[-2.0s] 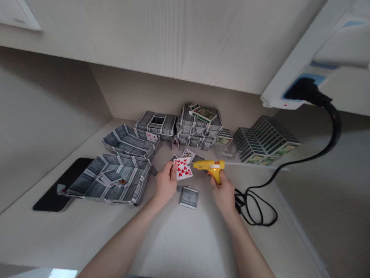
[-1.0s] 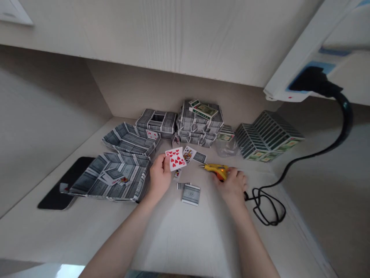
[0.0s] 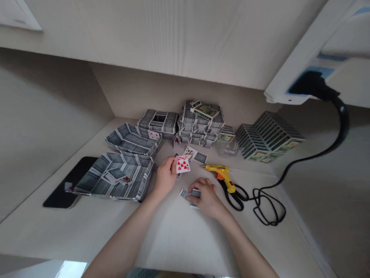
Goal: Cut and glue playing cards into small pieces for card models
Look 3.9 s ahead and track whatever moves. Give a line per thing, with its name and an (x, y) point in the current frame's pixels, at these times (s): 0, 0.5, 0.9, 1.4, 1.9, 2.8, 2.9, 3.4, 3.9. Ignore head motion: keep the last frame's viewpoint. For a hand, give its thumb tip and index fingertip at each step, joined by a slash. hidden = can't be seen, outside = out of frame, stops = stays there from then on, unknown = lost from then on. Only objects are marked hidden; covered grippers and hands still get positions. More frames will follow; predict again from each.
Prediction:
ten of hearts half card: (183, 164) (183, 166) (184, 168) (185, 169) (184, 168) (186, 167) (187, 169) (190, 172) (191, 174)
grey-backed card strip: (184, 194) (184, 194) (186, 197) (192, 196) (191, 195) (195, 179) (199, 174) stops
grey-backed half card: (195, 195) (193, 197) (192, 195) (199, 193) (199, 196) (204, 202) stops
left hand: (176, 162)/(178, 162) (177, 163)/(179, 163) (178, 164)/(182, 164) (180, 166)/(183, 166) (179, 164)/(182, 164) (180, 164)/(182, 164) (182, 166)/(184, 165) (185, 168)/(186, 168) (185, 169)/(187, 169)
right hand: (189, 198)/(190, 194) (189, 199)/(184, 192) (186, 203)/(186, 193) (190, 208)/(193, 190) (191, 203)/(192, 198) (202, 175)/(202, 177) (206, 173)/(207, 178) stops

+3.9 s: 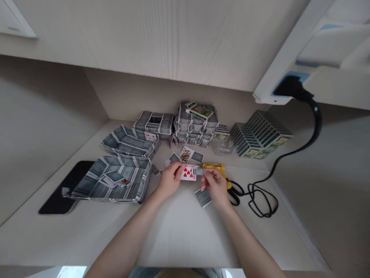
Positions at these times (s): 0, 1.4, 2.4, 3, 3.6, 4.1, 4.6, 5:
ten of hearts half card: (188, 173) (190, 188) (192, 188) (193, 188) (167, 169) (129, 175) stops
grey-backed card strip: (198, 171) (197, 179) (199, 178) (199, 179) (181, 160) (113, 181) hidden hidden
left hand: (183, 168)/(185, 168) (196, 182)/(192, 183) (197, 180)/(190, 186) (195, 177)/(188, 187) unknown
right hand: (205, 171)/(206, 173) (200, 180)/(198, 182) (204, 177)/(203, 179) (203, 175)/(203, 179) (186, 157)/(186, 156) (181, 156)/(178, 155) (176, 159)/(176, 157) (186, 154)/(188, 156)

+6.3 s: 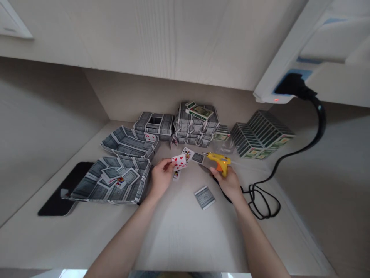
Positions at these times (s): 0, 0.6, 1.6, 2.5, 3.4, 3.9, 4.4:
yellow hot glue gun: (221, 162) (209, 166) (212, 164) (217, 167) stops
red hearts half card: (179, 161) (184, 166) (185, 167) (175, 159) (178, 160) (179, 165) (186, 172)
face-card strip: (176, 175) (176, 175) (176, 175) (176, 175) (176, 181) (181, 188) (195, 173)
left hand: (175, 163)/(175, 162) (178, 165)/(179, 165) (179, 166)/(180, 167) (169, 160)/(169, 160) (173, 162)/(173, 162) (175, 163)/(175, 161) (181, 168)/(183, 167)
right hand: (213, 169)/(218, 169) (203, 174)/(212, 172) (212, 174)/(213, 174) (214, 171)/(227, 170) (180, 189)/(179, 175) (186, 184)/(187, 183) (199, 174)/(202, 174)

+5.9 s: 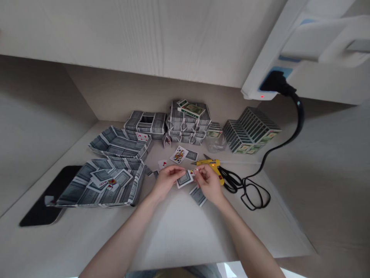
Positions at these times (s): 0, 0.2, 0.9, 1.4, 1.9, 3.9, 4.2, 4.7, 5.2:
red hearts half card: (184, 179) (184, 183) (188, 189) (190, 189) (192, 187) (109, 184) stops
left hand: (185, 172)/(185, 170) (187, 175)/(188, 173) (190, 182)/(189, 183) (190, 181)/(188, 186) (193, 179)/(186, 188) (180, 173)/(175, 187) (180, 173)/(174, 186) (177, 171)/(174, 184) (174, 165)/(165, 155)
right hand: (195, 172)/(196, 172) (194, 174)/(195, 175) (194, 177)/(195, 179) (195, 178)/(195, 179) (197, 174)/(198, 175) (180, 162)/(178, 162) (172, 147)/(176, 149) (171, 141)/(173, 146) (182, 157)/(183, 159)

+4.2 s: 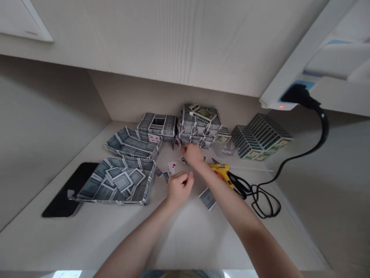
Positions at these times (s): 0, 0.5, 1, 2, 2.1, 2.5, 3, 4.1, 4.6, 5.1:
yellow hot glue gun: (222, 171) (222, 171) (221, 170) (220, 169) (220, 169) (219, 169) (215, 164) (216, 162) (216, 162) (222, 165)
queen of hearts half card: hidden hidden hidden (212, 194) (207, 194) (184, 165) (188, 167) (191, 168) stops
left hand: (191, 175)/(185, 188) (189, 173)/(185, 186) (185, 167)/(177, 157) (205, 197)/(207, 198) (201, 192)/(207, 188) (179, 163)/(177, 162) (183, 165)/(182, 166) (186, 166)/(185, 169) stops
right hand: (182, 149)/(185, 151) (181, 144)/(182, 148) (194, 160)/(194, 162) (221, 175)/(230, 178) (217, 176)/(231, 175) (218, 174)/(228, 173) (210, 170)/(217, 172) (215, 170)/(217, 169) (217, 170)/(219, 169) (220, 171)/(228, 169)

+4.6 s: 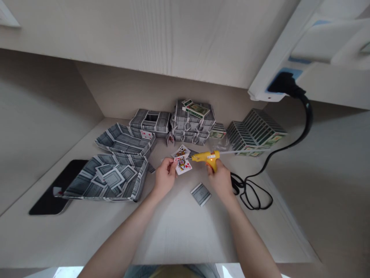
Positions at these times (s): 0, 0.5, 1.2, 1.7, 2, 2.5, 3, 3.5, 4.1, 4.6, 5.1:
yellow hot glue gun: (209, 158) (216, 161) (218, 165) stops
queen of hearts half card: (183, 165) (184, 167) (190, 177) (189, 173) (178, 160) (174, 158) (174, 157) (181, 165) (180, 164) (180, 164) (183, 169)
grey-backed card strip with red heart: (159, 174) (159, 174) (159, 174) hidden hidden hidden (176, 182) (195, 166) (196, 163) (191, 163) (193, 167)
left hand: (177, 163)/(177, 166) (179, 165)/(178, 168) (181, 177)/(181, 178) (180, 172)/(180, 174) (172, 162)/(170, 165) (169, 159)/(168, 161) (168, 158)/(167, 160) (175, 162)/(175, 165) (174, 162)/(174, 164) (174, 162)/(174, 164) (178, 164)/(178, 165)
right hand: (209, 166)/(212, 166) (214, 167)/(222, 166) unknown

